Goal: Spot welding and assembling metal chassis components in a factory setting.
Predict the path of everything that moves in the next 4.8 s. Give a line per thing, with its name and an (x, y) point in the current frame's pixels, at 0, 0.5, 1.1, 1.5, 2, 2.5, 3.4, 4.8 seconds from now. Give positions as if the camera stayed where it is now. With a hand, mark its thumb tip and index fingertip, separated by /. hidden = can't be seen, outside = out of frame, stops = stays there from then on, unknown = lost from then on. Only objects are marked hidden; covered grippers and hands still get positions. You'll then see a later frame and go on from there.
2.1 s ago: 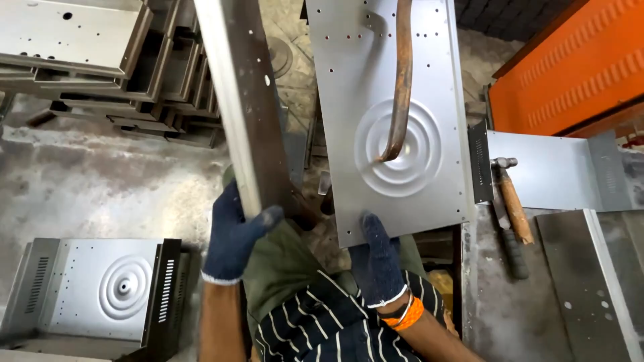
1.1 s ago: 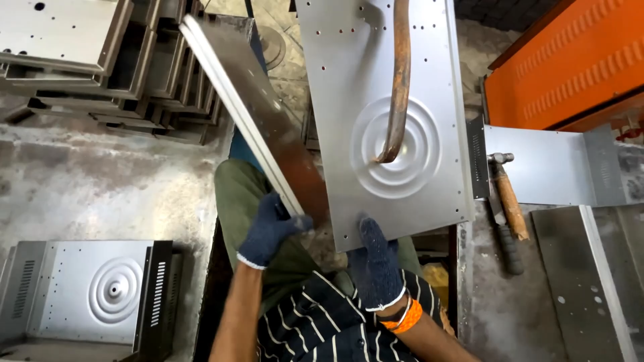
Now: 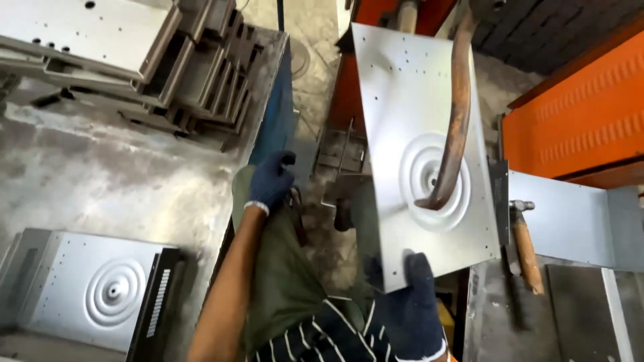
steel chassis base with embossed rings and vented ends: (425, 153) (439, 168) (433, 162) (435, 166) (434, 149) (433, 154) (434, 161) (440, 159)
narrow perforated steel side panel: (291, 145) (298, 168) stops
narrow perforated steel side panel: (80, 34) (80, 34) (50, 35) (42, 57) (106, 118) (267, 181) (336, 173) (359, 174)
left hand: (289, 173)/(291, 156) (284, 168)/(282, 154) (3, 77)/outside (22, 112)/outside (91, 171)/(98, 159) (274, 189)/(307, 191) (317, 160)/(344, 180) (390, 224)/(342, 171)
right hand: (418, 260)/(404, 247) (430, 258)/(419, 249) (413, 264)/(408, 247) (409, 264)/(411, 243) (406, 258)/(408, 240) (404, 262)/(416, 237) (414, 264)/(414, 243) (420, 254)/(413, 238)

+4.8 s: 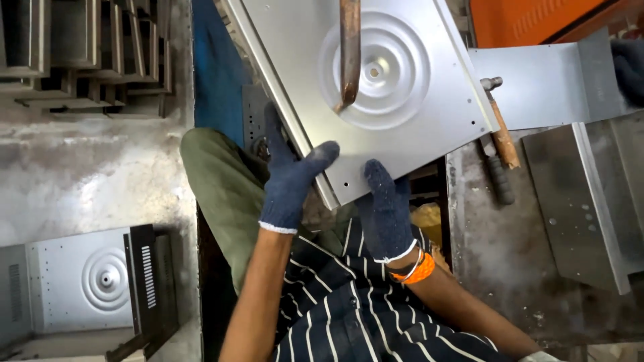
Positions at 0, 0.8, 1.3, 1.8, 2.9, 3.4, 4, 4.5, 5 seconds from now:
steel chassis base with embossed rings and vented ends: (367, 60) (387, 33) (411, 15) (401, 12) (320, 66) (329, 60) (425, 42) (432, 36) (395, 42)
narrow perforated steel side panel: (277, 101) (293, 68) (316, 47) (311, 39) (282, 142) (296, 144) (408, 138) (427, 129) (400, 133)
left hand: (332, 149)/(271, 106) (314, 97)/(277, 51) (328, 50)/(297, 8) (331, 51)/(292, 6) (360, 144)/(292, 149) (163, 61)/(152, 45) (304, 67)/(287, 26) (318, 78)/(298, 42) (291, 95)/(271, 56)
right hand: (370, 171)/(363, 157) (416, 148)/(415, 131) (454, 130)/(452, 121) (466, 103)/(464, 97) (440, 83)/(422, 74) (431, 97)/(417, 71) (493, 89)/(487, 72) (484, 78)/(481, 61) (487, 47)/(488, 28)

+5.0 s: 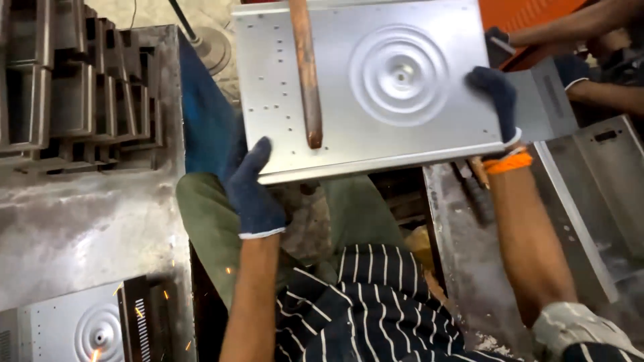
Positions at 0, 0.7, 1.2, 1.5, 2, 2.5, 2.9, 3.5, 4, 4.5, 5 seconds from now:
steel chassis base with embossed rings and vented ends: (367, 85) (357, 91) (350, 93) (344, 87) (399, 70) (406, 73) (367, 75) (334, 87) (281, 95) (251, 97) (232, 103)
narrow perforated steel side panel: (380, 168) (381, 175) (374, 176) (370, 169) (416, 153) (427, 157) (386, 156) (351, 169) (302, 177) (270, 183) (239, 189)
left hand: (267, 146)/(248, 110) (269, 165)/(247, 123) (263, 167)/(238, 125) (255, 165)/(224, 123) (351, 175)/(285, 110) (360, 181)/(293, 120) (320, 179)/(249, 117) (280, 193)/(219, 137) (235, 193)/(177, 150) (197, 196)/(143, 157) (159, 204)/(119, 162)
right hand: (459, 80)/(458, 63) (621, 41)/(595, 62) (543, 78)/(519, 72) (445, 122)/(462, 87) (498, 101)/(517, 80) (502, 109)/(527, 80) (468, 108)/(475, 86) (453, 108)/(449, 94) (405, 113)/(395, 99) (373, 106)/(353, 92) (345, 122)/(337, 94)

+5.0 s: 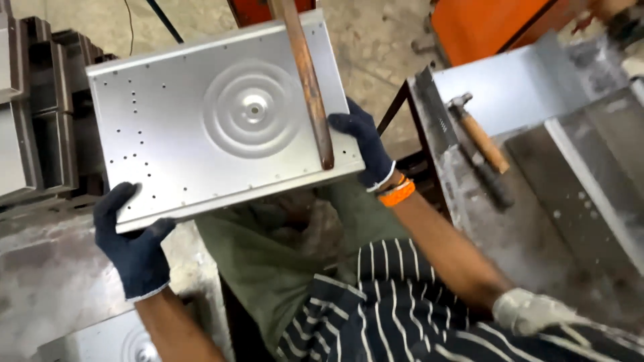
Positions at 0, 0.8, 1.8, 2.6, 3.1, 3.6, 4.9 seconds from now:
steel chassis base with embossed rings and vented ends: (223, 119) (182, 104) (280, 120) (318, 115) (314, 125) (316, 115) (313, 107)
narrow perforated steel side panel: (241, 199) (196, 189) (307, 197) (261, 173) (254, 173) (266, 170) (273, 167)
ball-peen hammer with wooden handle: (477, 134) (477, 134) (477, 134) (477, 134) (455, 122) (453, 138) (324, 246)
left hand: (167, 225)/(124, 190) (64, 172)/(51, 154) (177, 202)/(165, 173) (248, 147)/(238, 147) (235, 140)/(229, 135) (238, 140)/(234, 138) (241, 140)/(237, 141)
right hand: (333, 120)/(322, 95) (303, 123)/(295, 98) (420, 125)/(402, 110) (352, 126)/(328, 132) (447, 114)/(465, 110) (453, 123)/(450, 134) (335, 267)/(333, 229)

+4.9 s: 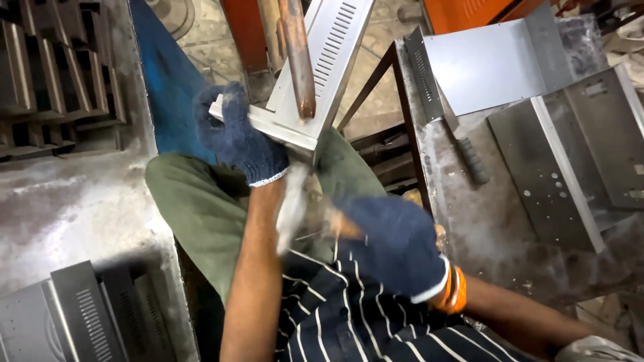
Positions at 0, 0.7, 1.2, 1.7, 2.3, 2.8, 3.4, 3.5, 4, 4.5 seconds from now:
steel chassis base with embossed rings and vented ends: (322, 60) (318, 54) (321, 50) (331, 62) (353, 109) (353, 105) (360, 110) stops
narrow perforated steel side panel: (270, 129) (268, 124) (270, 120) (263, 124) (280, 122) (277, 128) (282, 138) stops
ball-peen hammer with wooden handle: (337, 221) (352, 193) (343, 187) (466, 90) (477, 74) hidden hidden hidden hidden hidden
left hand: (235, 92)/(230, 93) (232, 92)/(225, 95) (233, 88)/(227, 88) (237, 82)/(231, 79) (268, 74)/(271, 65) (259, 65)/(265, 69) (269, 75)/(269, 81) (274, 82)/(270, 84) (274, 86)/(271, 83) (271, 86)/(266, 84)
right hand: (336, 245)/(338, 202) (345, 195)/(335, 194) (334, 186)/(330, 198) (448, 99)/(459, 79) (376, 71)/(371, 53) (304, 71)/(344, 83) (308, 84)/(340, 91) (308, 81)/(344, 88) stops

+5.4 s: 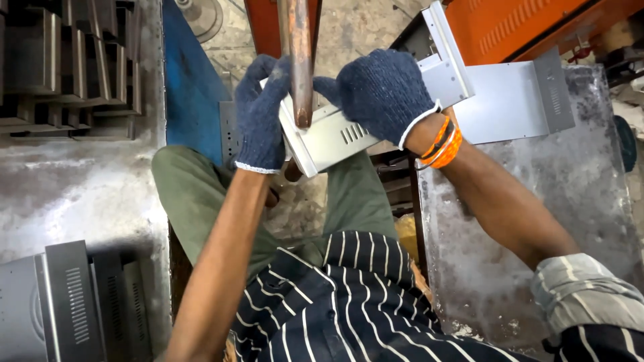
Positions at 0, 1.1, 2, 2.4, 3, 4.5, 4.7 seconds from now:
steel chassis base with embossed rings and vented ends: (370, 116) (372, 118) (366, 94) (368, 104) (370, 171) (226, 118) (224, 115)
narrow perforated steel side panel: (294, 136) (297, 136) (291, 110) (297, 122) (280, 177) (128, 55) (128, 49)
left hand: (285, 69)/(289, 77) (286, 66)/(292, 74) (277, 37)/(283, 35) (281, 57)/(289, 61) (206, 107)/(258, 92) (285, 72)/(263, 95) (285, 68)/(261, 87)
right hand: (320, 87)/(357, 101) (326, 88)/(350, 96) (338, 70)/(351, 74) (330, 75)/(353, 89) (337, 138)/(340, 129) (322, 85)/(330, 59) (312, 76)/(321, 52)

